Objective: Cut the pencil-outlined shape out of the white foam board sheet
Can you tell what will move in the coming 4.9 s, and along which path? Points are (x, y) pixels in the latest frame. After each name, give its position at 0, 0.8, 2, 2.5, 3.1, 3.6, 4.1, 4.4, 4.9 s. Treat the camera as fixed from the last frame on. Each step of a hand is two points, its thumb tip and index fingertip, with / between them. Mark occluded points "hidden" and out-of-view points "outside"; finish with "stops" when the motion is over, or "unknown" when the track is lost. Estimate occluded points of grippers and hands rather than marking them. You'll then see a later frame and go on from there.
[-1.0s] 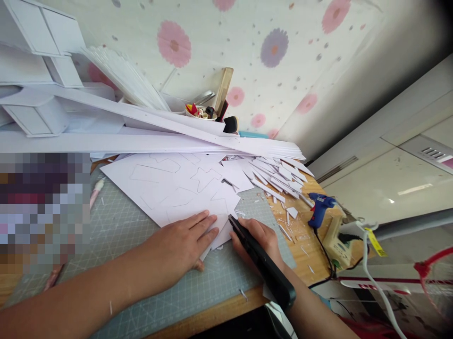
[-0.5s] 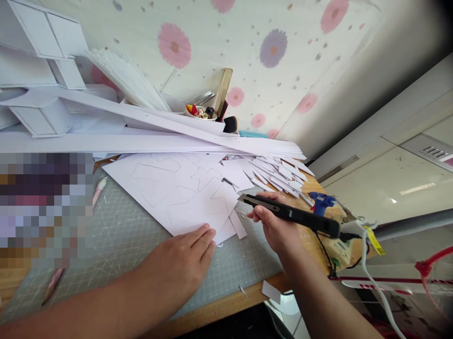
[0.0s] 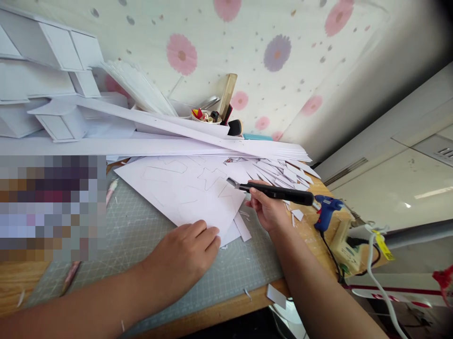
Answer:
black utility knife: (273, 192) (242, 195) (241, 195) (240, 195) (242, 195) (244, 194) (246, 193) (248, 192) (251, 191)
left hand: (209, 243)/(219, 242) (215, 262)/(222, 243) (210, 258)/(222, 243) (213, 263)/(221, 243) stops
right hand: (250, 189)/(250, 183) (216, 198)/(222, 204) (215, 200)/(221, 205) (216, 200)/(220, 204) (218, 200)/(223, 204) (220, 198)/(225, 202) (222, 198)/(228, 202) (225, 197)/(230, 201) (228, 195)/(234, 199)

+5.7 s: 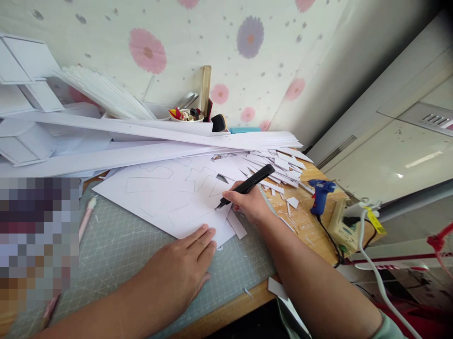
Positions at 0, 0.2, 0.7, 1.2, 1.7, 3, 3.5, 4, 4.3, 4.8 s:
black utility knife: (245, 186) (246, 186) (250, 184) (252, 183) (253, 182) (225, 193) (214, 199) stops
right hand: (222, 193)/(231, 197) (224, 193)/(232, 196) (228, 191)/(235, 195) (230, 190)/(240, 194) (232, 189)/(242, 193) (199, 200)/(210, 204) (185, 210)/(197, 214) stops

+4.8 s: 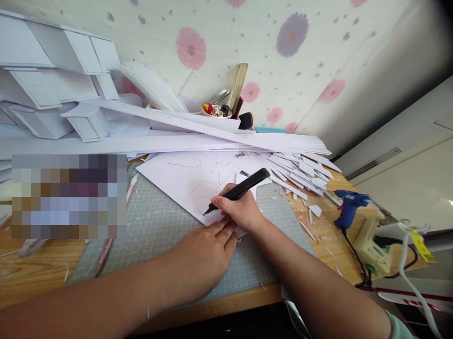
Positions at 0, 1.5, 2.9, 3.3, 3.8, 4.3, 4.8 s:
black utility knife: (237, 191) (245, 186) (256, 186) (259, 185) (265, 183) (271, 182) (278, 181)
right hand: (211, 199)/(220, 203) (221, 195)/(231, 198) (231, 192)/(241, 196) (235, 191)/(246, 194) (242, 189)/(252, 191) (249, 188)/(259, 189) (255, 187)/(265, 189)

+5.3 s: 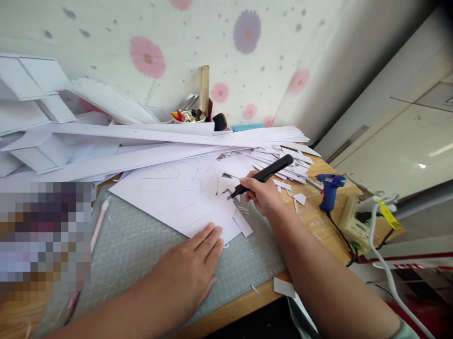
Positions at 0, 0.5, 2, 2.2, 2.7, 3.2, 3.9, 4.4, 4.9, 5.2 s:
black utility knife: (260, 177) (223, 192) (232, 189) (234, 188) (244, 184) (252, 180) (260, 176) (249, 182) (262, 175) (265, 169)
white foam board sheet with pencil outlines: (180, 194) (179, 197) (178, 194) (178, 194) (179, 193) (179, 194) (183, 198) (185, 196) (192, 223) (192, 213)
left hand: (214, 272)/(223, 244) (214, 272)/(224, 242) (216, 274)/(222, 243) (216, 274)/(222, 243) (215, 274)/(222, 245) (217, 274)/(224, 246) (182, 234)/(193, 214) (180, 226)/(187, 219) (216, 250)/(212, 265) (220, 235)/(222, 242)
right hand: (239, 180)/(247, 185) (197, 202)/(209, 206) (208, 199)/(220, 203) (211, 198)/(221, 201) (220, 193)/(233, 194) (229, 191)/(240, 193) (239, 177)/(247, 184) (229, 187)/(237, 192) (244, 173)/(248, 183) (250, 164)/(248, 163)

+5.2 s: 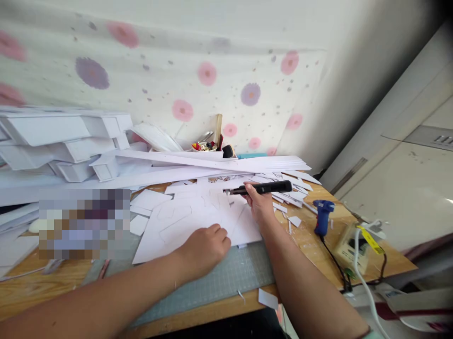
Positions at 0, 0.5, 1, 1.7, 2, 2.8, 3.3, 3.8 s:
black utility knife: (258, 189) (273, 222) (258, 250) (249, 258) (244, 264) (243, 278) (244, 271) (244, 270)
left hand: (218, 242)/(219, 249) (208, 244)/(226, 237) (209, 243)/(223, 238) (211, 246)/(224, 240) (213, 246)/(225, 241) stops
right hand: (246, 184)/(246, 184) (247, 215)/(255, 215) (236, 232)/(243, 228) (232, 238)/(235, 233) (230, 238)/(234, 239) (229, 246)/(233, 246) (230, 243)/(233, 240) (230, 243)/(232, 239)

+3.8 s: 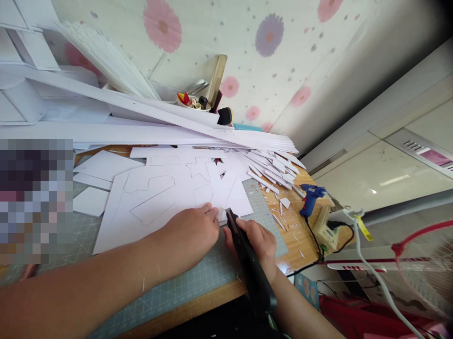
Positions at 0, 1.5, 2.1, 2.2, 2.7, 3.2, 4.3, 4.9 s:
black utility knife: (249, 260) (233, 284) (234, 291) (234, 290) (243, 292) (252, 280) (282, 225) (318, 248)
white foam board sheet with pencil outlines: (178, 193) (178, 194) (177, 194) (177, 194) (177, 194) (176, 194) (179, 192) (192, 193)
left hand: (206, 231)/(217, 219) (209, 228)/(211, 231) (208, 227)/(213, 231) (208, 227)/(212, 231) (206, 226)/(213, 227) (205, 225)/(213, 227) (193, 219)/(215, 210) (205, 220)/(222, 210)
right hand: (230, 228)/(234, 225) (227, 245)/(225, 241) (227, 249)/(224, 242) (226, 249)/(224, 243) (229, 248)/(228, 243) (230, 243)/(231, 241) (263, 207)/(258, 195) (279, 190)/(266, 195)

